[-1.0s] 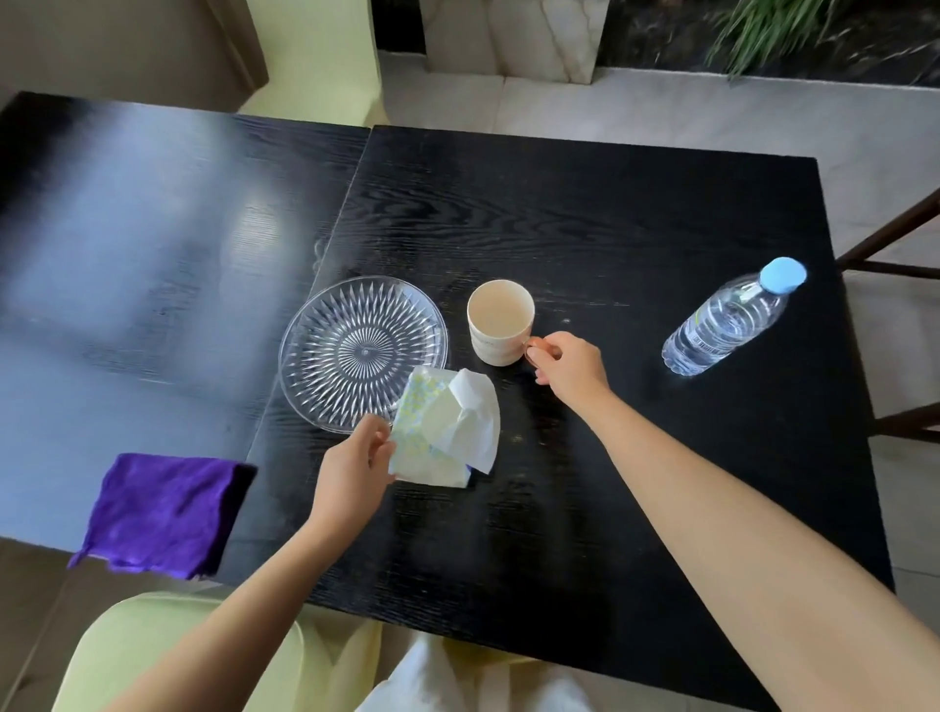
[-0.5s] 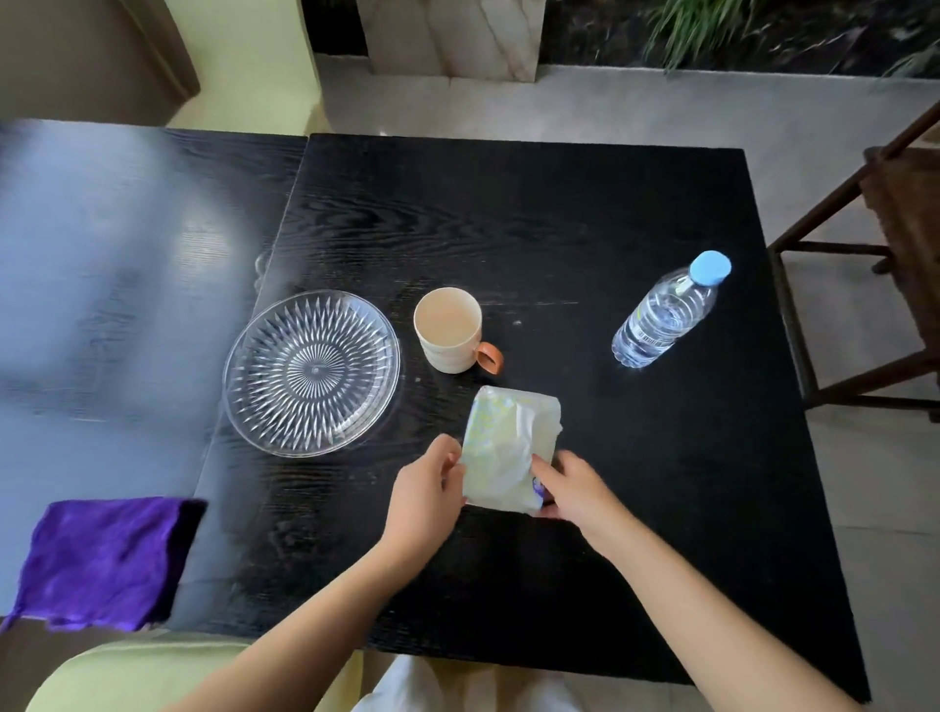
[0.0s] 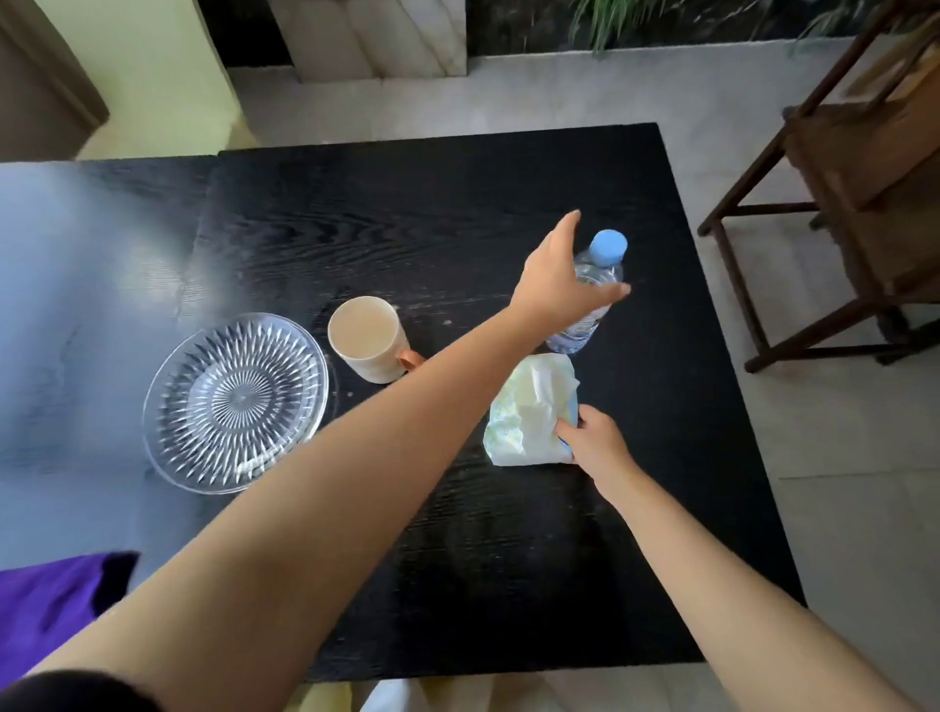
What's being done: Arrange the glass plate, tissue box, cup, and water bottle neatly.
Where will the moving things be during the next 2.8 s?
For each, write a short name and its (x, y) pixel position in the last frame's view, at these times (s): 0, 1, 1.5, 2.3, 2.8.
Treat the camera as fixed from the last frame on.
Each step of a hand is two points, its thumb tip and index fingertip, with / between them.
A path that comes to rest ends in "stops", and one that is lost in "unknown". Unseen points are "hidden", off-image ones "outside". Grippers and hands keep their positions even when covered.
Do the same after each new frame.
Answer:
green and white tissue pack: (530, 411) (517, 357) (514, 355) (514, 355) (483, 374)
cream mug with orange handle: (369, 338) (369, 338) (369, 349) (366, 407) (369, 403)
clear water bottle with blue cap: (589, 294) (354, 216) (337, 244) (355, 298) (346, 297)
left hand: (626, 286)/(576, 217) (364, 161)/(343, 153) (341, 189)/(321, 185) (374, 261)/(344, 243) (377, 439)/(336, 365)
right hand: (550, 424)/(552, 430) (554, 360)/(562, 334) (418, 362)/(421, 366) (442, 425)/(431, 380) (480, 404)/(502, 372)

